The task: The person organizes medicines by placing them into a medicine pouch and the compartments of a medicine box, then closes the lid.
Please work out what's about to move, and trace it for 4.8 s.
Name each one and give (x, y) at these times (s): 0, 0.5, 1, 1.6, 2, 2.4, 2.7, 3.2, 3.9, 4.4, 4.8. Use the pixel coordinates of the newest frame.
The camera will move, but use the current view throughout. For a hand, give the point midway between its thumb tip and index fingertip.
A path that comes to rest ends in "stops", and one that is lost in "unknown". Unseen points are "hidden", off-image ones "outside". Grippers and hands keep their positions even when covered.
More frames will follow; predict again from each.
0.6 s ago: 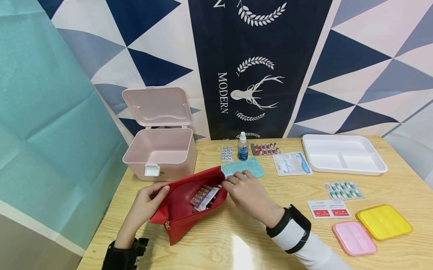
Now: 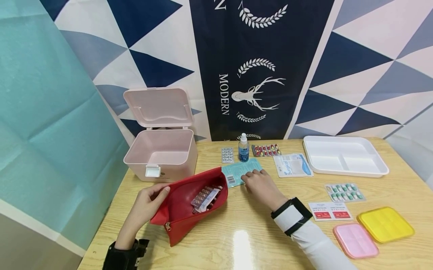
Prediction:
teal flat packet: (243, 171) (242, 172) (243, 172) (243, 171) (242, 169) (242, 170) (243, 168) (240, 174) (225, 195) (203, 203) (200, 201)
right hand: (253, 183) (250, 179) (247, 179) (247, 177) (250, 176) (255, 171) (259, 170) (256, 173) (226, 194) (206, 206) (203, 204)

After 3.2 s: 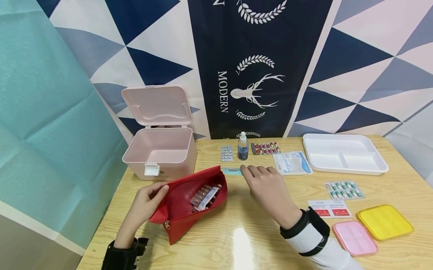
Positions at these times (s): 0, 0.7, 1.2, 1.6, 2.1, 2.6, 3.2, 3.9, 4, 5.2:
teal flat packet: (239, 173) (225, 193) (204, 202) (201, 200) (198, 202) stops
right hand: (256, 172) (225, 193) (205, 205) (202, 202) (205, 201) (210, 202) (231, 190) (280, 174) (283, 172) (292, 167)

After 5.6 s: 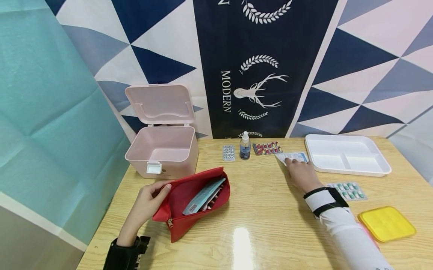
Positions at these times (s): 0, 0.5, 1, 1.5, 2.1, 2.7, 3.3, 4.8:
white and blue flat packet: (293, 159) (291, 158) (283, 157) (262, 167) (230, 192) (209, 196) (205, 195) (203, 196)
right hand: (297, 167) (303, 165) (299, 161) (278, 169) (240, 194) (215, 199) (208, 200) (233, 185)

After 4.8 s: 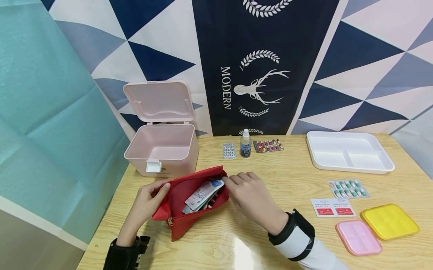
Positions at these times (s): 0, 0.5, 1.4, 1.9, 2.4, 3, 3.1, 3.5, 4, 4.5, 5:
small silver tablet blister pack: (229, 151) (229, 151) (229, 148) (228, 149) (228, 150) (233, 150) (234, 151) (235, 155) (238, 167) (218, 197) (211, 206)
right hand: (234, 183) (244, 171) (233, 153) (232, 156) (233, 155) (239, 156) (240, 157) (247, 159) (251, 170) (232, 196) (222, 205)

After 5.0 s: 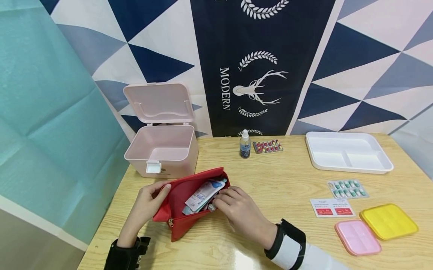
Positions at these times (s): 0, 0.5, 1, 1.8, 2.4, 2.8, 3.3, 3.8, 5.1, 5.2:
right hand: (223, 204) (224, 201) (221, 198) (219, 199) (222, 198) (224, 197) (246, 175) (265, 161) (269, 150) (269, 150)

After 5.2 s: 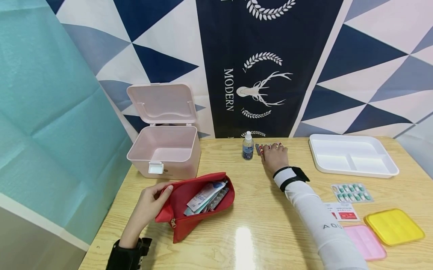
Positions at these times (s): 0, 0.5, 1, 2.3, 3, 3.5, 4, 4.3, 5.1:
red and yellow capsule blister pack: (270, 149) (271, 149) (270, 153) (240, 194) (229, 194) (228, 193) (218, 200) (207, 210) (205, 206)
right hand: (272, 151) (276, 152) (280, 155) (250, 193) (236, 197) (232, 195) (222, 202) (217, 207) (218, 202)

